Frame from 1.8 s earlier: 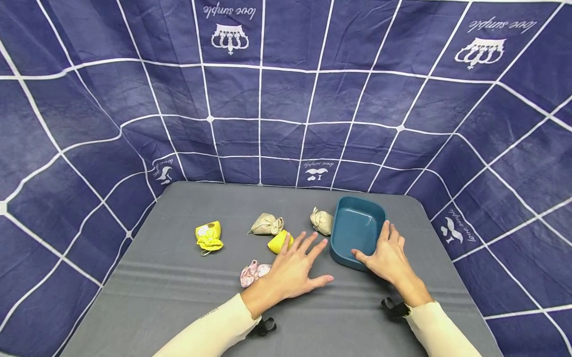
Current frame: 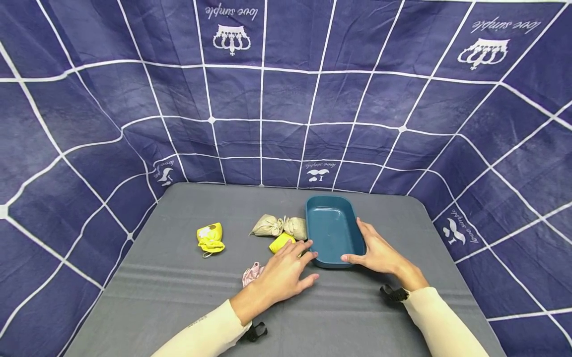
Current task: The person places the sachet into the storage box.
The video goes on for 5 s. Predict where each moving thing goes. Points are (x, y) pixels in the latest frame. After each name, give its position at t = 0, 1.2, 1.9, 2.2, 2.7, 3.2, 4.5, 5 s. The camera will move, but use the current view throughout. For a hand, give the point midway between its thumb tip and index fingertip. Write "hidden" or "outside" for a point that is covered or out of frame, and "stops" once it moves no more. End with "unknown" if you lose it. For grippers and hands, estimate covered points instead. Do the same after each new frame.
pink sachet: (255, 275) (268, 283) (270, 280) (272, 274) (276, 260) (288, 235) (319, 204) (318, 213)
left hand: (315, 269) (273, 285) (269, 285) (270, 278) (273, 260) (286, 236) (317, 202) (313, 208)

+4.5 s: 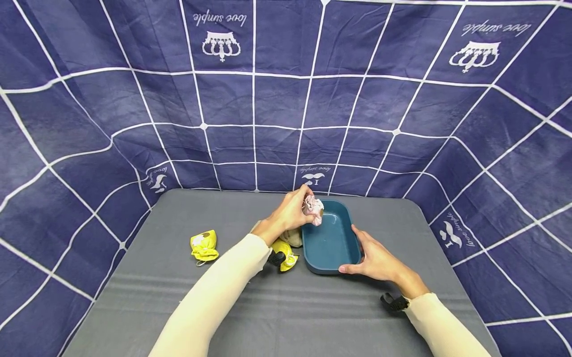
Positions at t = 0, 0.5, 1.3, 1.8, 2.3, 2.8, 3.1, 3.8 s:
left hand: (311, 207) (308, 213) (296, 215) (280, 227) (270, 234) (269, 234) (268, 233) (267, 230)

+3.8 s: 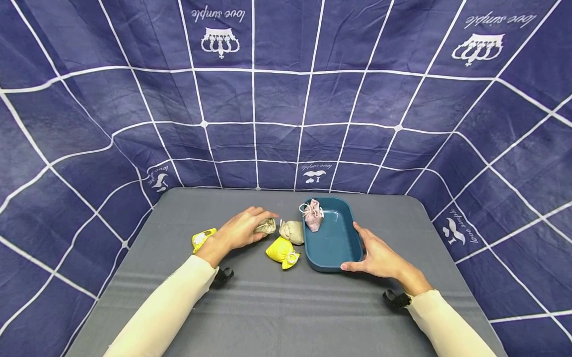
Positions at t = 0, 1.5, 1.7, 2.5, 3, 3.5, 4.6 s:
beige sachet: (265, 227) (293, 210) (305, 209) (333, 205) (336, 207) (330, 212) (329, 212)
left hand: (268, 228) (298, 208) (307, 206) (338, 203) (341, 204) (332, 207) (329, 208)

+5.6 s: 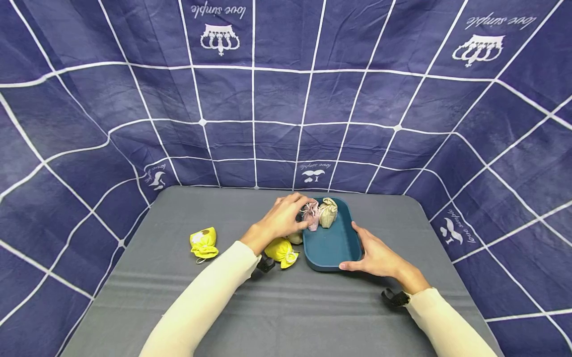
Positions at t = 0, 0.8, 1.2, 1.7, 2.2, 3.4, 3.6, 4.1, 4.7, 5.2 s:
yellow sachet: (282, 252) (282, 252) (282, 252) (282, 252) (289, 257) (290, 258) (289, 257) (286, 255) (287, 251) (290, 243)
left hand: (311, 213) (301, 233) (296, 243) (292, 254) (289, 262) (290, 261) (289, 260) (288, 258) (288, 253) (289, 248)

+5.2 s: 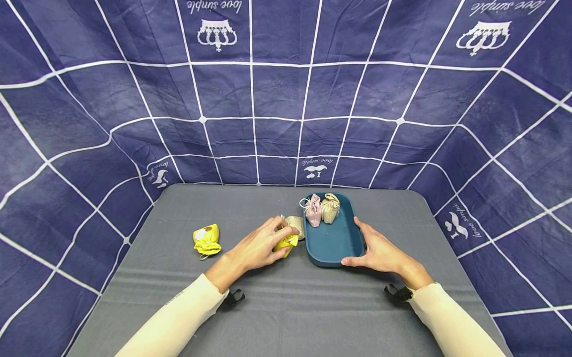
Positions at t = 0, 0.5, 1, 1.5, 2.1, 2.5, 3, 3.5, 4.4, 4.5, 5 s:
yellow sachet: (287, 240) (291, 237) (301, 233) (311, 230) (318, 227) (318, 226) (316, 229) stops
left hand: (290, 244) (295, 238) (305, 232) (314, 229) (320, 224) (319, 223) (317, 226) (316, 227) (309, 226) (307, 226) (299, 226)

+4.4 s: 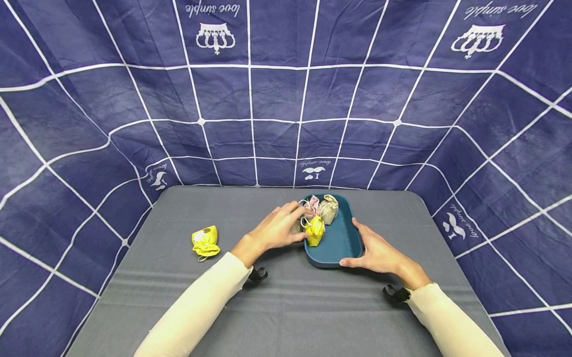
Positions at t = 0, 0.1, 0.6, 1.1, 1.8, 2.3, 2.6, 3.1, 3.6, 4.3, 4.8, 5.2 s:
beige sachet: (295, 228) (295, 228) (295, 228) (295, 228) (295, 228) (290, 228) (290, 228) (290, 229) (286, 228) (282, 227) (287, 221) (290, 217)
left hand: (308, 227) (305, 227) (297, 227) (290, 227) (289, 229) (291, 230) (290, 231) (289, 231) (286, 229) (281, 223) (284, 216) (287, 211)

